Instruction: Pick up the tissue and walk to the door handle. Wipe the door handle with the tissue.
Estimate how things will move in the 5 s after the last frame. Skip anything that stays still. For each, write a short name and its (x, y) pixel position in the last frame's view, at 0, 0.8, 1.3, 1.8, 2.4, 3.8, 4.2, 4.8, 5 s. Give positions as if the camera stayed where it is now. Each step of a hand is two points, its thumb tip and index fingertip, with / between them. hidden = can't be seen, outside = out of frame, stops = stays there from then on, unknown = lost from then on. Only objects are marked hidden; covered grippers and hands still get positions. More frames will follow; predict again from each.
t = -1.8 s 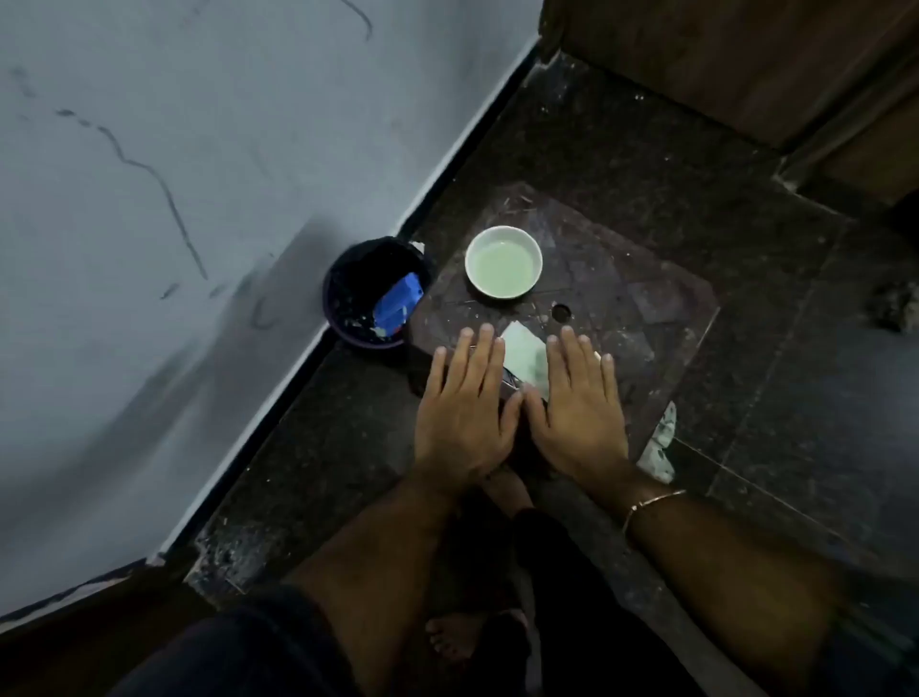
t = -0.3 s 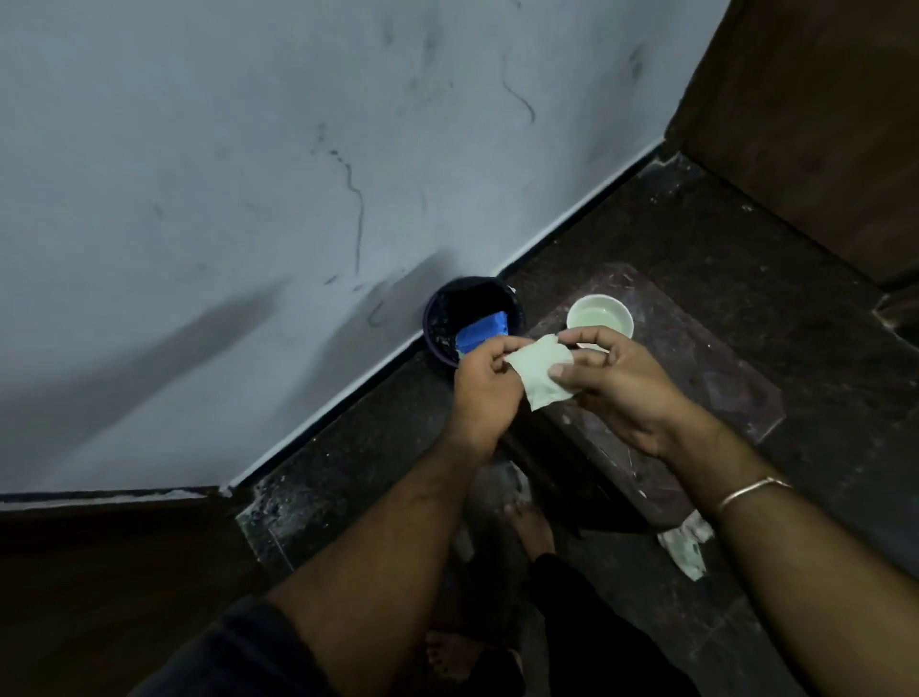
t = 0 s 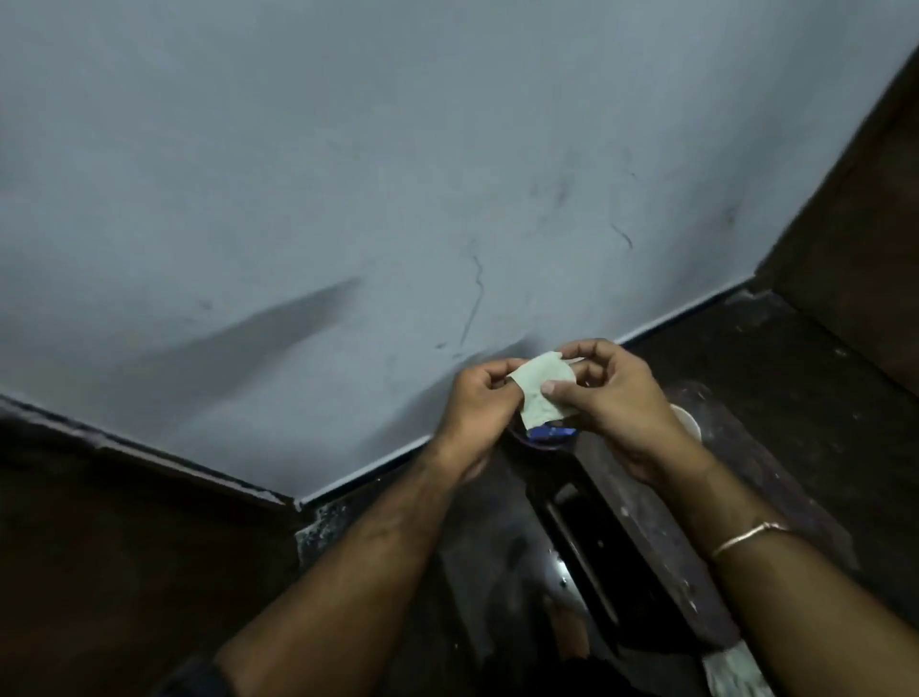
pale green tissue: (544, 388) outside outside outside outside hidden hidden outside outside
left hand: (531, 388)/(549, 375) outside outside outside outside outside outside outside outside
right hand: (541, 389)/(553, 359) outside outside outside outside outside unknown

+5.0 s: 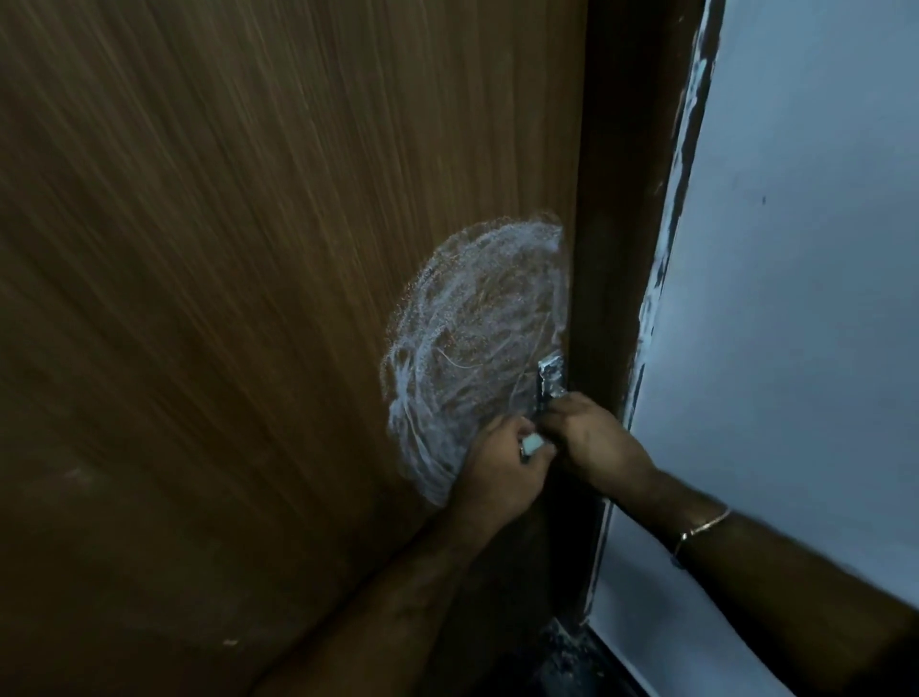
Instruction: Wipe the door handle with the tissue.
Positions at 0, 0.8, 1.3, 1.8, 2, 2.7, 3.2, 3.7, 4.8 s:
pale green tissue: (533, 444) (547, 422) (518, 443) (522, 441) (517, 442) (525, 444) (530, 438) (541, 433) (535, 441)
left hand: (553, 441)/(546, 427) (517, 443)/(528, 430) (527, 453)/(526, 423) (535, 445)/(529, 433) (520, 444)/(520, 433) (530, 444)/(522, 438) (535, 436)/(525, 442) (546, 434)/(529, 434) (534, 453)/(532, 433)
right hand: (545, 449)/(538, 439) (558, 434)/(554, 419) (522, 450)/(512, 430) (536, 452)/(523, 439) (529, 446)/(514, 426) (535, 442)/(526, 433) (543, 439)/(533, 428) (552, 436)/(538, 425) (525, 455)/(531, 449)

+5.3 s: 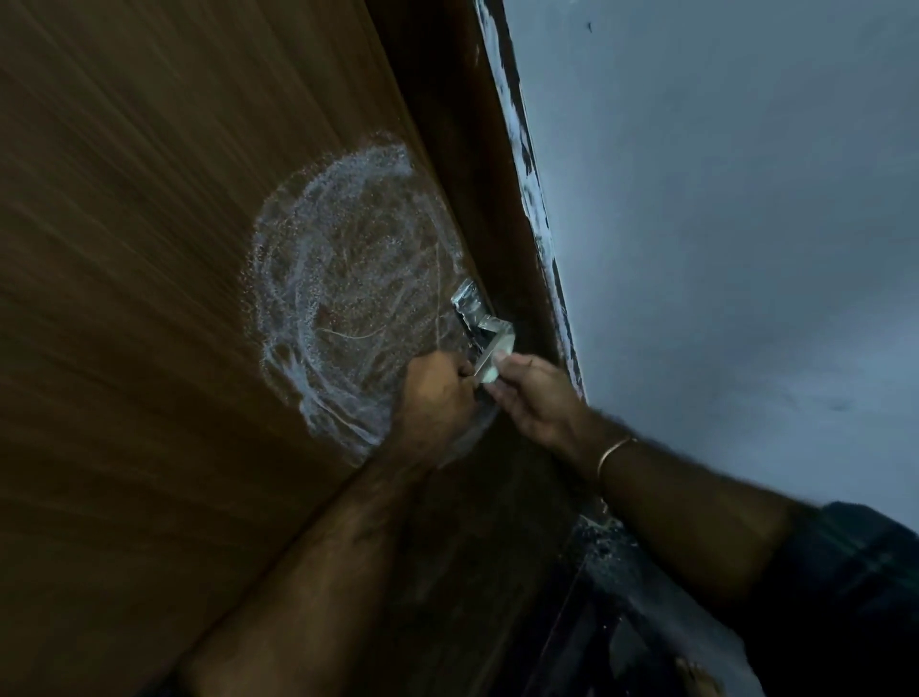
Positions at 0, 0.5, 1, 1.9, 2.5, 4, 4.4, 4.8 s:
pale green tissue: (495, 361) (490, 362) (481, 380) (487, 324) (470, 368) (461, 437) (479, 412) (482, 399)
left hand: (474, 374)/(478, 379) (471, 375)/(480, 380) (470, 380)/(476, 376) (465, 379)/(470, 372) (461, 385)/(470, 388) (455, 428)/(444, 395) (475, 419)/(472, 411) (463, 398)/(466, 395)
right hand: (493, 358)/(488, 361) (487, 376)/(487, 369) (486, 382)/(489, 371) (502, 332)/(494, 331) (479, 398)/(466, 381) (471, 428)/(459, 423) (493, 413)/(472, 392) (501, 400)/(495, 384)

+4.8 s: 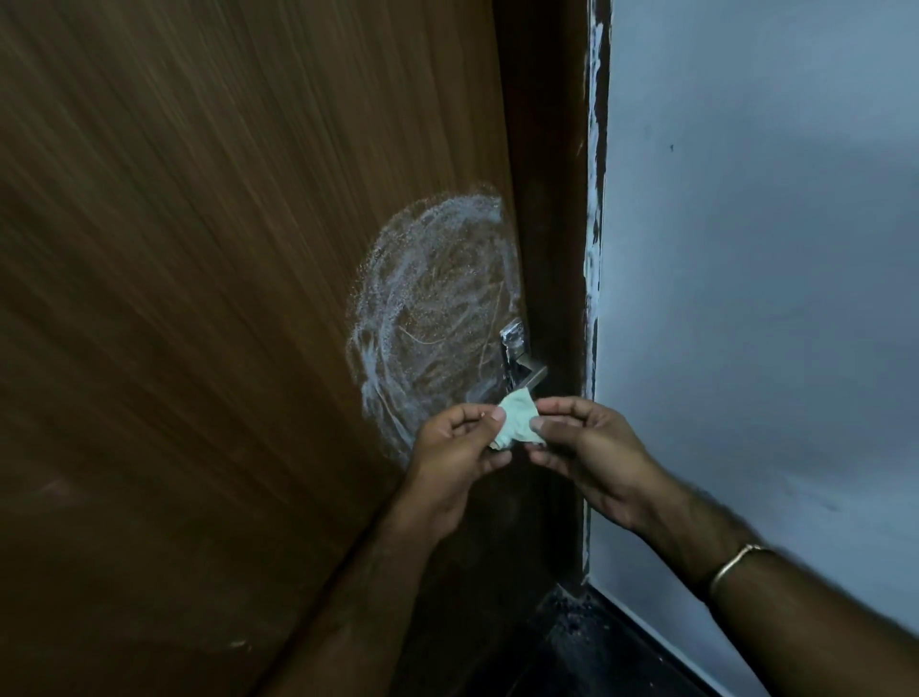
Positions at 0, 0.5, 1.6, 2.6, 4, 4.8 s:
pale green tissue: (517, 420) (519, 417) (512, 410) (525, 411) (541, 409) (527, 440)
left hand: (502, 414)/(503, 414) (501, 413)/(493, 390) (502, 393)/(485, 381) (524, 416)/(527, 401) (522, 408)/(509, 383) (516, 427)/(521, 390)
right hand: (534, 424)/(531, 409) (533, 424)/(538, 407) (522, 434)/(521, 408) (547, 405)/(530, 398) (559, 391)/(566, 381) (545, 409)/(550, 413)

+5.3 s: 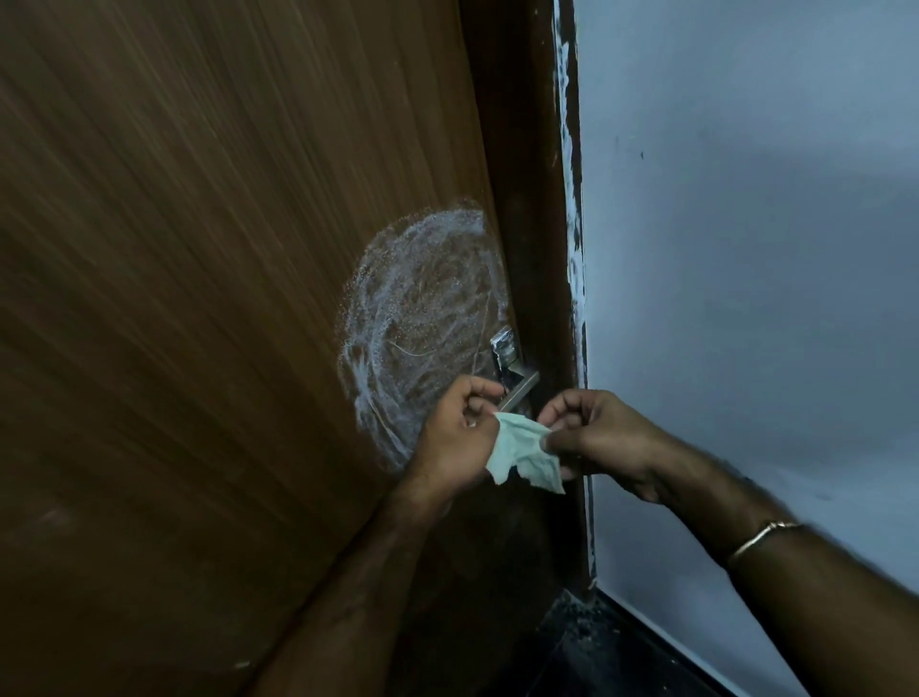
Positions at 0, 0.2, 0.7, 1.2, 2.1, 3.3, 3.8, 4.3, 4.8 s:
pale green tissue: (524, 450) (530, 449) (545, 441) (545, 432) (528, 437) (514, 337) (503, 323) (493, 340) (500, 356)
left hand: (492, 412)/(504, 390) (491, 405)/(506, 387) (503, 378)/(503, 384) (535, 432)/(533, 390) (522, 417)/(521, 415) (507, 401)/(506, 406) stops
right hand: (544, 443)/(537, 431) (550, 445)/(534, 442) (540, 417)/(537, 403) (549, 423)/(531, 381) (538, 423)/(535, 418) (526, 344)/(518, 331) (503, 335)/(500, 326) (503, 346)/(493, 342) (499, 355)/(502, 349)

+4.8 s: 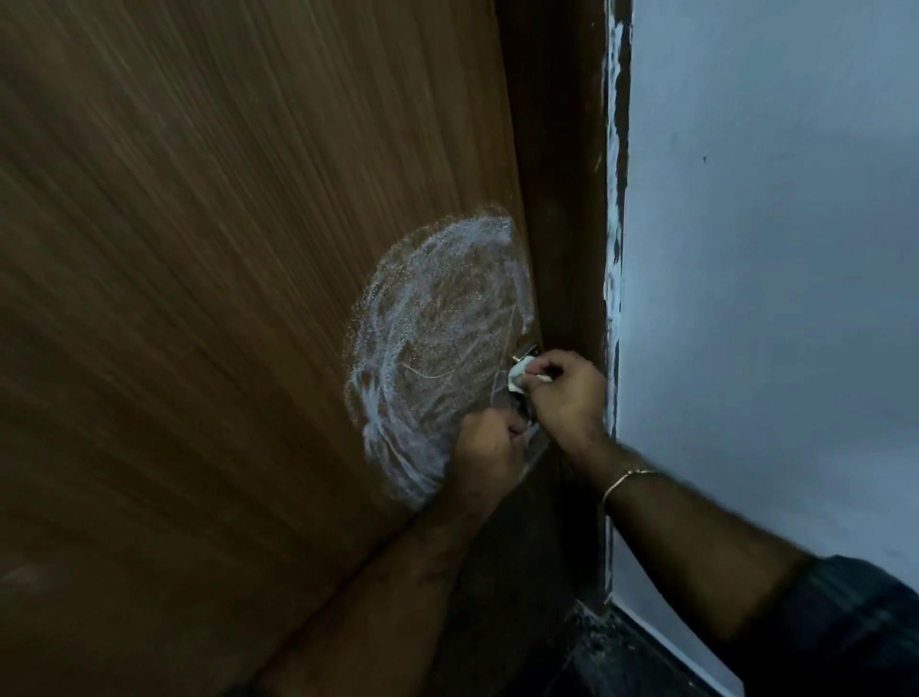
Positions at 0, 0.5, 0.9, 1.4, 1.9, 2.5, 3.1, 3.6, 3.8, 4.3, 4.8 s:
pale green tissue: (523, 375) (529, 353) (515, 382) (532, 341) (533, 365) (538, 350) (516, 377) (515, 398) (515, 407) (514, 430) (545, 411)
left hand: (531, 425)/(528, 434) (530, 429)/(531, 443) (523, 431)/(529, 443) (527, 426)/(528, 446) (519, 433)/(527, 444) (522, 433)/(527, 439) (522, 430)/(532, 437) (513, 432)/(530, 443) (522, 432)/(529, 419) (531, 450)/(519, 400) (533, 457)/(526, 410)
right hand: (522, 374)/(526, 368) (537, 361)/(532, 346) (530, 390)/(519, 387) (535, 352)/(535, 339) (530, 373)/(534, 362) (549, 356)/(548, 338) (534, 408)/(515, 387) (543, 385)/(540, 380) (519, 421)/(525, 404) (513, 452)/(504, 448) (547, 422)/(536, 409)

